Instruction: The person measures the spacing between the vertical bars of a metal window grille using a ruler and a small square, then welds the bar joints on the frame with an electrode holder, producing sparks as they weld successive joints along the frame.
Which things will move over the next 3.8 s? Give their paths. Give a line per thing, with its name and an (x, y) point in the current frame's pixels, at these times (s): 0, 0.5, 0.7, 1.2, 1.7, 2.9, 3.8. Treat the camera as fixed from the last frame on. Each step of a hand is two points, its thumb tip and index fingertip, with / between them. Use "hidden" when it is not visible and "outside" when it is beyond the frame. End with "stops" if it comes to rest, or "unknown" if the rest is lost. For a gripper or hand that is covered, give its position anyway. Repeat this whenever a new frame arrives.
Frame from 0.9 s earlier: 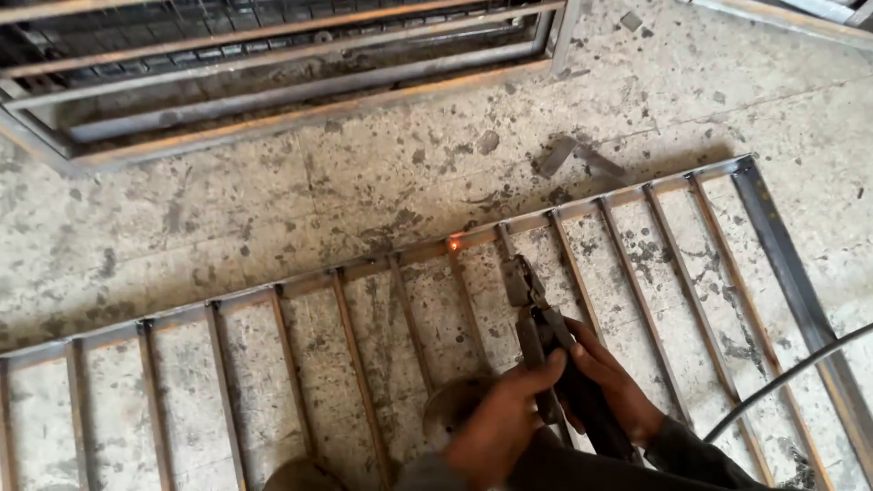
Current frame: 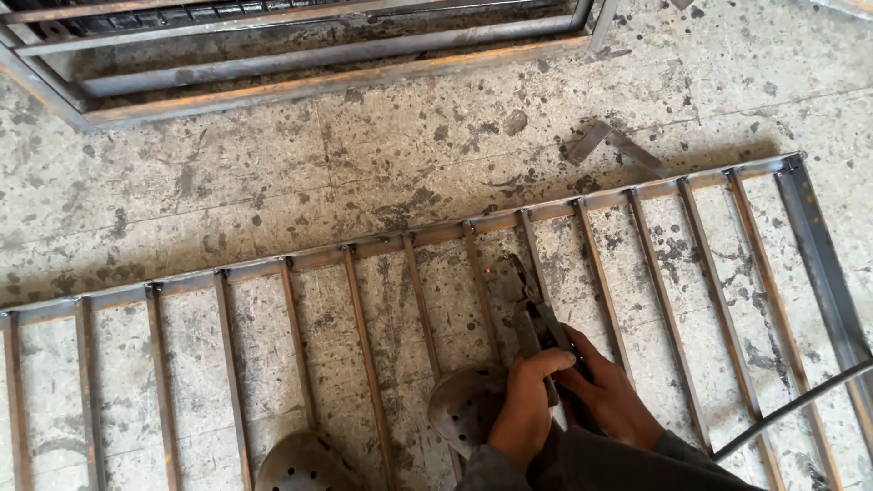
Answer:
black welding electrode holder with cable: (547, 334) (565, 315) (589, 292) (574, 280) (560, 272) (528, 273) (531, 269)
left hand: (560, 356)/(569, 360) (566, 343)/(562, 336) (596, 348)/(588, 324) (579, 325)/(579, 309) (567, 320)/(557, 299) unknown
right hand: (561, 365)/(563, 326) (577, 363)/(591, 304) (602, 327)/(607, 280) (587, 309)/(595, 265) (579, 306)/(591, 261) (555, 309)/(553, 257) (544, 301)/(549, 253)

